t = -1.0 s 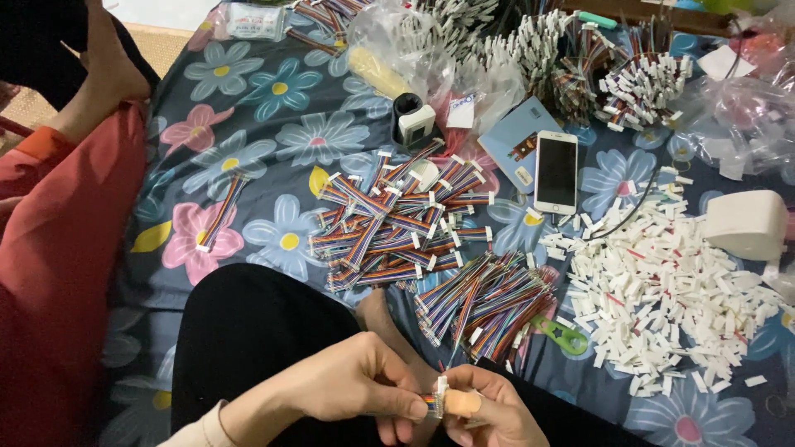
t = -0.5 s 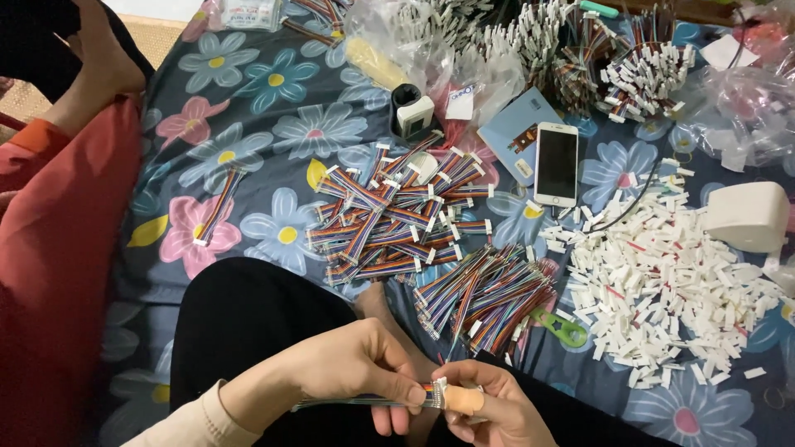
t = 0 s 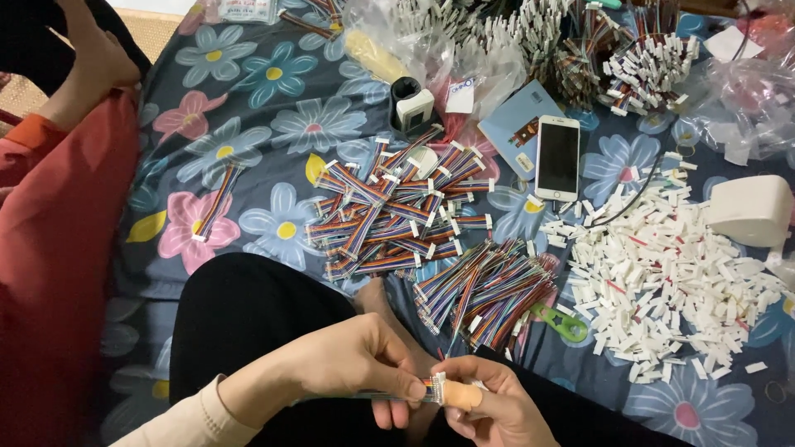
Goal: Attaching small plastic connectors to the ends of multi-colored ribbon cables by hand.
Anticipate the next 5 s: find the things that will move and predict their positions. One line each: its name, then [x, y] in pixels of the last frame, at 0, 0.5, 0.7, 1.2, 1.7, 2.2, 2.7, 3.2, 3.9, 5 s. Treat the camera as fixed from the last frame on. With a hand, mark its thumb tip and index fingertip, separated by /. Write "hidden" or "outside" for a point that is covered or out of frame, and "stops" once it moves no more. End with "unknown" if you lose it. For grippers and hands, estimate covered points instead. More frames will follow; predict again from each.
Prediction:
multi-colored ribbon cable: [373, 395] [417, 382] [418, 383] [360, 388] [361, 389] [416, 385] [412, 383] [398, 394] [394, 390] [397, 310]
small white plastic connector: [440, 389] [438, 383] [437, 384] [436, 383] [435, 387] [433, 385] [431, 375] [425, 382] [425, 383] [461, 333]
left hand: [414, 393]/[412, 405] [413, 392]/[409, 402] [413, 392]/[407, 403] [409, 391]/[404, 403] [410, 395]/[404, 404] [408, 392]/[402, 402] [413, 385]/[404, 400] [411, 391]/[401, 404] [408, 387]/[391, 406] [463, 145]/[467, 162]
right hand: [461, 392]/[438, 370] [457, 391]/[439, 367] [458, 392]/[439, 370] [455, 392]/[438, 369] [455, 392]/[434, 371] [454, 391]/[433, 369] [444, 383]/[434, 368] [438, 396]/[431, 380] [434, 396]/[430, 386] [469, 336]/[459, 329]

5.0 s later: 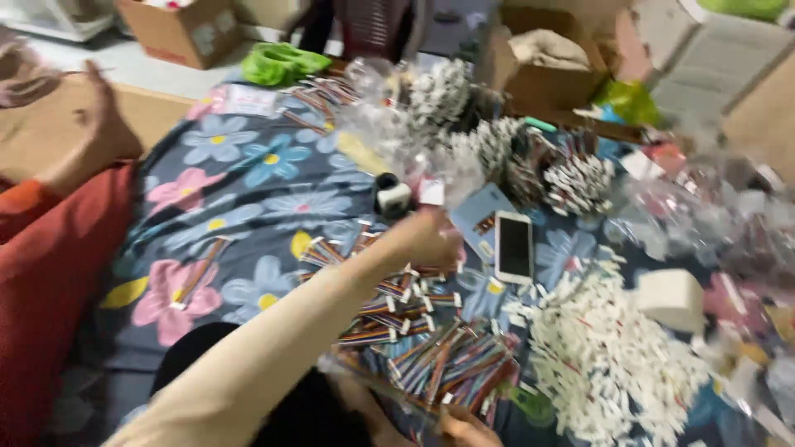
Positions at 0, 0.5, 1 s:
multi-colored ribbon cable: [383, 389] [419, 392] [366, 408]
small white plastic connector: [443, 416] [439, 422] [432, 433]
left hand: [451, 240]/[453, 253] [482, 309]/[476, 296] [406, 424]/[386, 440]
right hand: [452, 418]/[442, 412] [466, 430]/[459, 422] outside/[432, 427]

